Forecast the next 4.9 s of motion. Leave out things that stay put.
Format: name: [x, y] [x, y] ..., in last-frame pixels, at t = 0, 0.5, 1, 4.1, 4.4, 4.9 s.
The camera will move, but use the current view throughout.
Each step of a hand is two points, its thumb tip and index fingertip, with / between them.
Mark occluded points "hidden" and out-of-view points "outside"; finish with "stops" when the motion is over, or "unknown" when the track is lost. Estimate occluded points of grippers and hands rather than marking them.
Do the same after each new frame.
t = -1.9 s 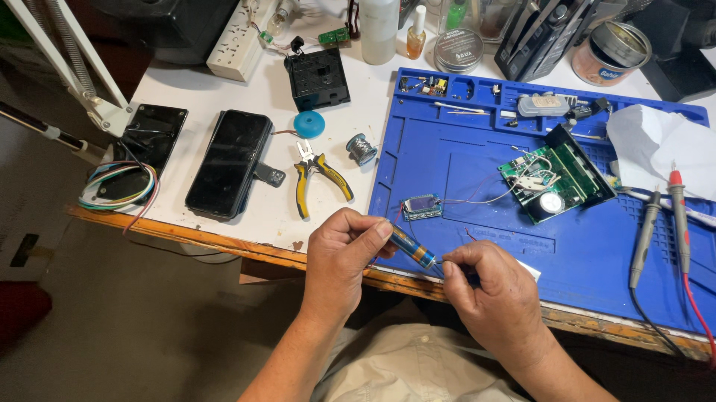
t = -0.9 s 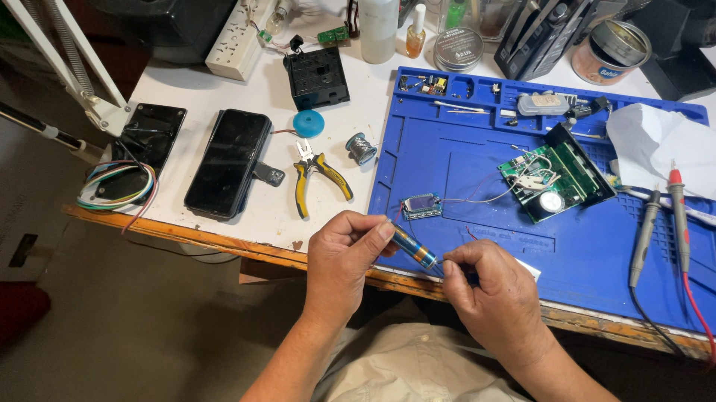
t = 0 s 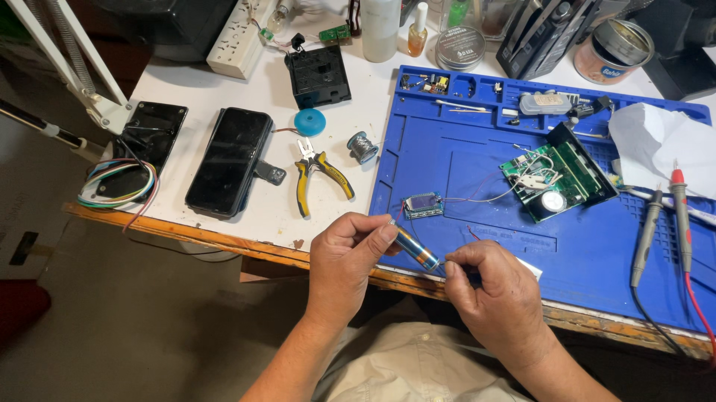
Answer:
blue cylindrical battery: [414, 248] [407, 249] [402, 240] [426, 246] stops
yellow and blue soldering iron: hidden hidden hidden [596, 256] [556, 248] [553, 250]
small solder wire spool: [362, 147] [362, 147] [362, 147] [389, 252] [390, 260] [394, 258]
thin black lead wire: [418, 236] [420, 238] [400, 225] [427, 225] hidden hidden
left hand: [392, 229]/[392, 223] [392, 241]/[387, 233] [381, 228]/[381, 223] [393, 255]/[392, 239] [397, 265]/[392, 245] [401, 263]/[397, 244]
right hand: [454, 265]/[455, 261] [469, 268]/[468, 261] [454, 272]/[456, 265] [652, 253]/[629, 234] [596, 245]/[580, 228] [592, 249]/[577, 231]

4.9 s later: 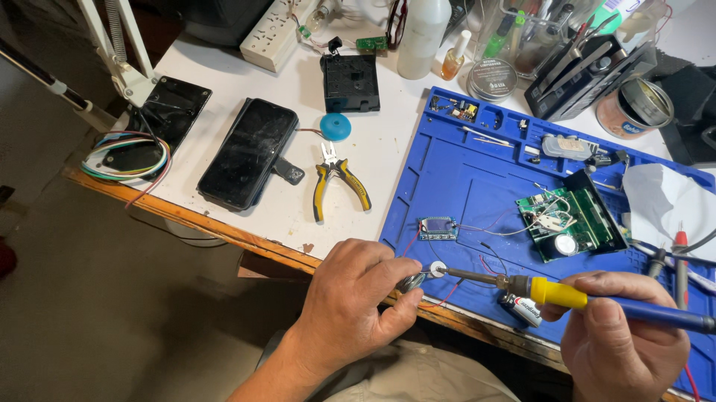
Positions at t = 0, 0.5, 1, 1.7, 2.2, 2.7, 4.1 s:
yellow and blue soldering iron: [562, 295] [560, 294] [559, 294] [559, 298] [556, 303] [550, 314] [549, 316]
small solder wire spool: [411, 281] [412, 280] [411, 279] [414, 281] [415, 281] [418, 280] [404, 261]
left hand: [417, 287]/[414, 267] [418, 288]/[414, 266] [419, 287]/[415, 266] [424, 289]/[417, 268] [424, 289]/[417, 269] [429, 287]/[421, 266] [418, 270]/[410, 247]
right hand: [603, 301]/[586, 280] [598, 301]/[584, 281] [597, 302]/[583, 282] [599, 311]/[586, 286] [594, 317]/[587, 295] [581, 334]/[581, 318] [582, 339]/[580, 321]

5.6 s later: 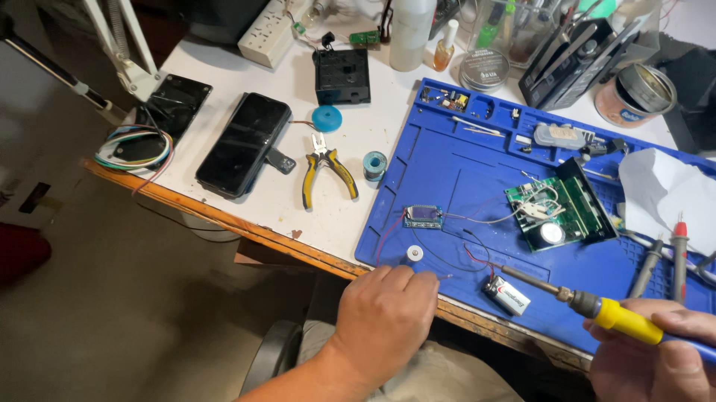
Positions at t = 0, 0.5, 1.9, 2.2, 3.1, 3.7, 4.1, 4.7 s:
yellow and blue soldering iron: [629, 323] [538, 299] [532, 297] [540, 298] [524, 300] [522, 300] stops
thin red lead wire: [383, 240] [381, 231] [381, 224] stops
left hand: [425, 275]/[415, 306] [396, 258]/[396, 256] [391, 247]/[388, 269] stops
right hand: [683, 348]/[665, 321] [574, 312]/[578, 290] [567, 310]/[569, 286] [575, 311]/[584, 287] [556, 313]/[560, 292] [551, 316]/[556, 293] [548, 318]/[551, 298] [548, 325]/[552, 306]

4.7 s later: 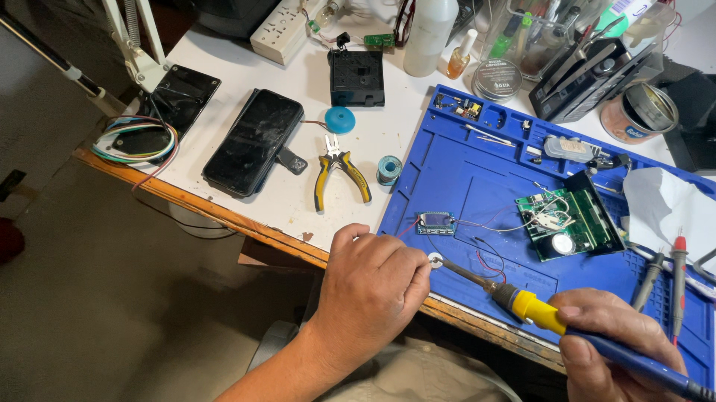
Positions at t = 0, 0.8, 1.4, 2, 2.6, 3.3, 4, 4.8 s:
yellow and blue soldering iron: [540, 313] [542, 313] [559, 313] [558, 314] [567, 310] [611, 288] [606, 290] [605, 295]
thin red lead wire: [404, 229] [404, 228] [403, 228] [404, 228] [405, 229] [406, 229] [407, 227] [394, 255]
left hand: [415, 253]/[412, 273] [418, 252]/[411, 275] [419, 253]/[412, 274] [420, 254]/[415, 273] [421, 255]/[415, 274] [423, 256]/[415, 276] [427, 258]/[423, 269] [458, 337]/[442, 332]
right hand: [571, 334]/[573, 315] [574, 335]/[576, 316] [593, 330]/[593, 311] [594, 333]/[594, 312] [605, 333]/[602, 307] [651, 316]/[650, 291] [644, 318]/[643, 292] [638, 323]/[640, 300]

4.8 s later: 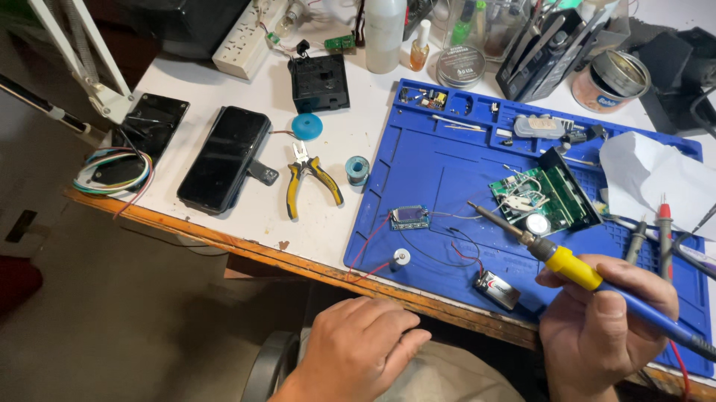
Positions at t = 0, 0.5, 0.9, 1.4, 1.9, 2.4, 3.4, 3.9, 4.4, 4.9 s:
blue cylindrical battery: [401, 259] [401, 259] [402, 261] [404, 264] [423, 264] [435, 281] hidden hidden [435, 269] [425, 265]
yellow and blue soldering iron: [575, 269] [587, 280] [616, 281] [612, 281] [608, 282] [609, 283] [621, 278] [606, 280] [597, 277] [592, 276]
thin black lead wire: [431, 257] [431, 257] [431, 257] [431, 257] [431, 257] [431, 257] [455, 236] [450, 246] [445, 258] [439, 271]
left hand: [428, 327]/[411, 323] [414, 319]/[407, 315] [390, 260]/[399, 270] [393, 275]/[398, 259] [412, 268]/[429, 262] [423, 267]/[436, 268] [429, 260]/[435, 269] [424, 292]/[415, 297] [421, 278]/[423, 267] [433, 276]/[431, 261]
right hand: [607, 295]/[612, 270] [625, 308]/[626, 278] [657, 312]/[650, 280] [653, 312]/[648, 283] [648, 309]/[643, 280] [649, 311]/[644, 282] [664, 311]/[656, 279] [643, 307]/[640, 279] [635, 306]/[633, 278] [631, 305]/[626, 275]

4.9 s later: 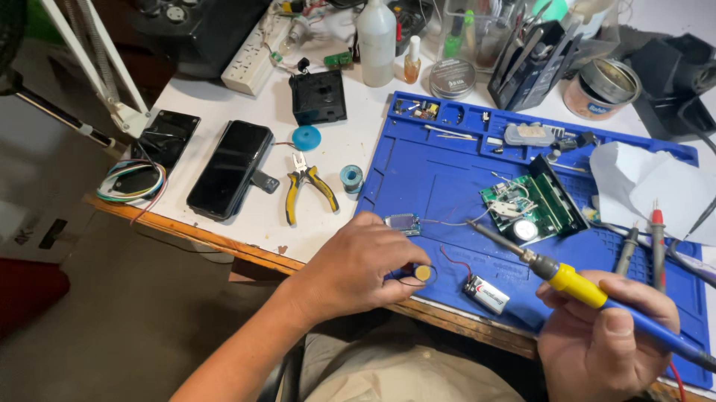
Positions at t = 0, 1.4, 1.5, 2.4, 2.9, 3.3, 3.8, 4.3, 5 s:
yellow and blue soldering iron: [580, 287] [541, 326] [540, 327] [541, 325] [539, 327] [540, 327] [538, 328] [538, 331] [577, 315]
thin black lead wire: [432, 279] [411, 288] [411, 288] [396, 281] [414, 280] [411, 271] hidden hidden hidden
left hand: [426, 284]/[423, 269] [426, 276]/[432, 263] [426, 277]/[432, 263] [413, 272]/[419, 261] [422, 280]/[418, 270] [415, 274]/[415, 271] [408, 272]/[424, 269] [420, 271]/[416, 279] [428, 272]/[411, 285]
right hand: [615, 316]/[614, 288] [571, 349]/[570, 328] [568, 348]/[567, 327] [569, 345]/[569, 327] [568, 346]/[569, 329] [569, 348]/[569, 331] [567, 346]/[568, 330] [568, 352]/[570, 331] [606, 338]/[610, 317]

